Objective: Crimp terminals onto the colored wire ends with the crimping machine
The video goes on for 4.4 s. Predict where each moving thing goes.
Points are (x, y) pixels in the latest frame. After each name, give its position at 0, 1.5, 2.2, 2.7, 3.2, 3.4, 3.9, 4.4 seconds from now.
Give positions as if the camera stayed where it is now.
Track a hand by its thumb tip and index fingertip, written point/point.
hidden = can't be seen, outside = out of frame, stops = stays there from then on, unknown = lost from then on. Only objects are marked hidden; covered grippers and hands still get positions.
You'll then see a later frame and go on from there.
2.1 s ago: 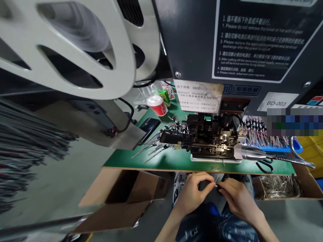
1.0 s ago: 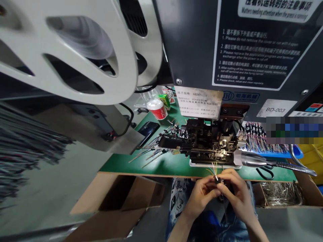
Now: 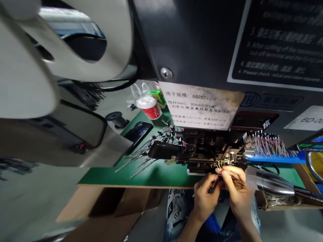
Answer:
left hand: (221, 180)/(224, 181) (221, 182)/(227, 185) (220, 179)/(226, 179) (220, 186)/(224, 190) (223, 181)/(226, 183) (221, 180)/(226, 181) (220, 180)/(226, 182) (222, 185)/(225, 183)
right hand: (222, 172)/(219, 169) (224, 175)/(220, 171) (224, 170)/(221, 166) (223, 177)/(219, 179) (226, 171)/(222, 169) (224, 170)/(221, 167) (224, 170)/(220, 166) (224, 173)/(222, 172)

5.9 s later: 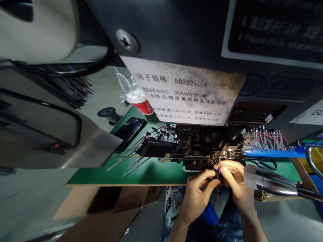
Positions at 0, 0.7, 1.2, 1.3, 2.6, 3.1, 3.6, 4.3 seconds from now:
small black connector with colored wires: (219, 173) (218, 177) (219, 173) (219, 172) (218, 171) (217, 169) (216, 182) (219, 170)
left hand: (219, 179)/(221, 181) (218, 185)/(219, 190) (217, 179)/(220, 183) (215, 177)/(220, 179) (213, 177)/(220, 180) (213, 176)/(220, 178) (210, 191)/(214, 194) (215, 176)/(219, 177)
right hand: (220, 168)/(218, 164) (220, 173)/(218, 172) (222, 170)/(221, 170) (221, 167)/(218, 166) (220, 169)/(217, 166) (220, 167)/(217, 165) (219, 179)/(218, 179) (222, 167)/(221, 164)

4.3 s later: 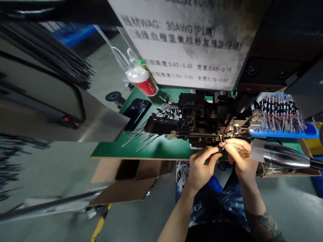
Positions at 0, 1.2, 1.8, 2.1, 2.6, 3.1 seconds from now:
small black connector with colored wires: (222, 147) (222, 147) (221, 145) (221, 156) (221, 146) (222, 144)
left hand: (219, 151)/(222, 152) (218, 153)/(223, 154) (217, 152)/(223, 151) (215, 158)/(220, 161) (215, 152)/(221, 150) (216, 150)/(222, 147)
right hand: (225, 144)/(224, 141) (225, 146)/(224, 145) (224, 144)/(223, 140) (223, 152)/(220, 154) (224, 145)/(223, 142) (225, 143)/(225, 139)

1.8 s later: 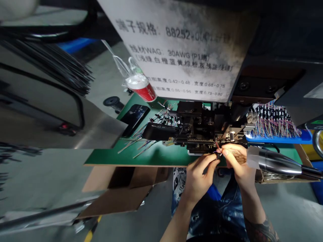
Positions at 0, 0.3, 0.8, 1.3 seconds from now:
small black connector with colored wires: (219, 152) (219, 163) (220, 153) (220, 151)
left hand: (215, 159)/(221, 159) (214, 165)/(218, 168) (213, 160)/(219, 157) (214, 158)/(220, 155)
right hand: (222, 151)/(221, 147) (221, 159)/(218, 161) (222, 152)/(221, 149) (223, 150)/(223, 146)

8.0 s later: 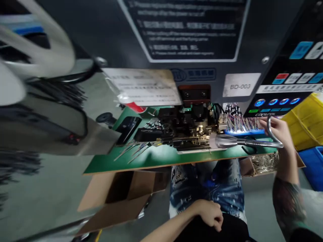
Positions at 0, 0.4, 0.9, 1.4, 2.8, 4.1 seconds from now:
left hand: (218, 233)/(213, 233) (221, 241)/(213, 236) (199, 189)/(198, 197) (212, 196)/(215, 197) (204, 236)/outside (215, 218)/(212, 216)
right hand: (259, 121)/(259, 122) (239, 187)/(235, 185) (218, 187)/(215, 186) (203, 184)/(201, 189) (213, 209)/(213, 211) (221, 221)/(219, 224)

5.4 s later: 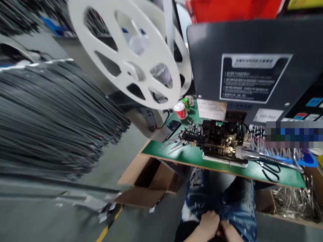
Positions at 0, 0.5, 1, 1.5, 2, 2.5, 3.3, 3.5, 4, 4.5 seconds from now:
left hand: (222, 232)/(221, 224) (216, 228)/(214, 227) (215, 241)/(211, 232) (216, 237)/(212, 235) (217, 233)/(215, 230) (214, 232)/(217, 233) (214, 237)/(221, 240) (210, 229)/(217, 231) (207, 217)/(211, 222) (208, 222)/(211, 228)

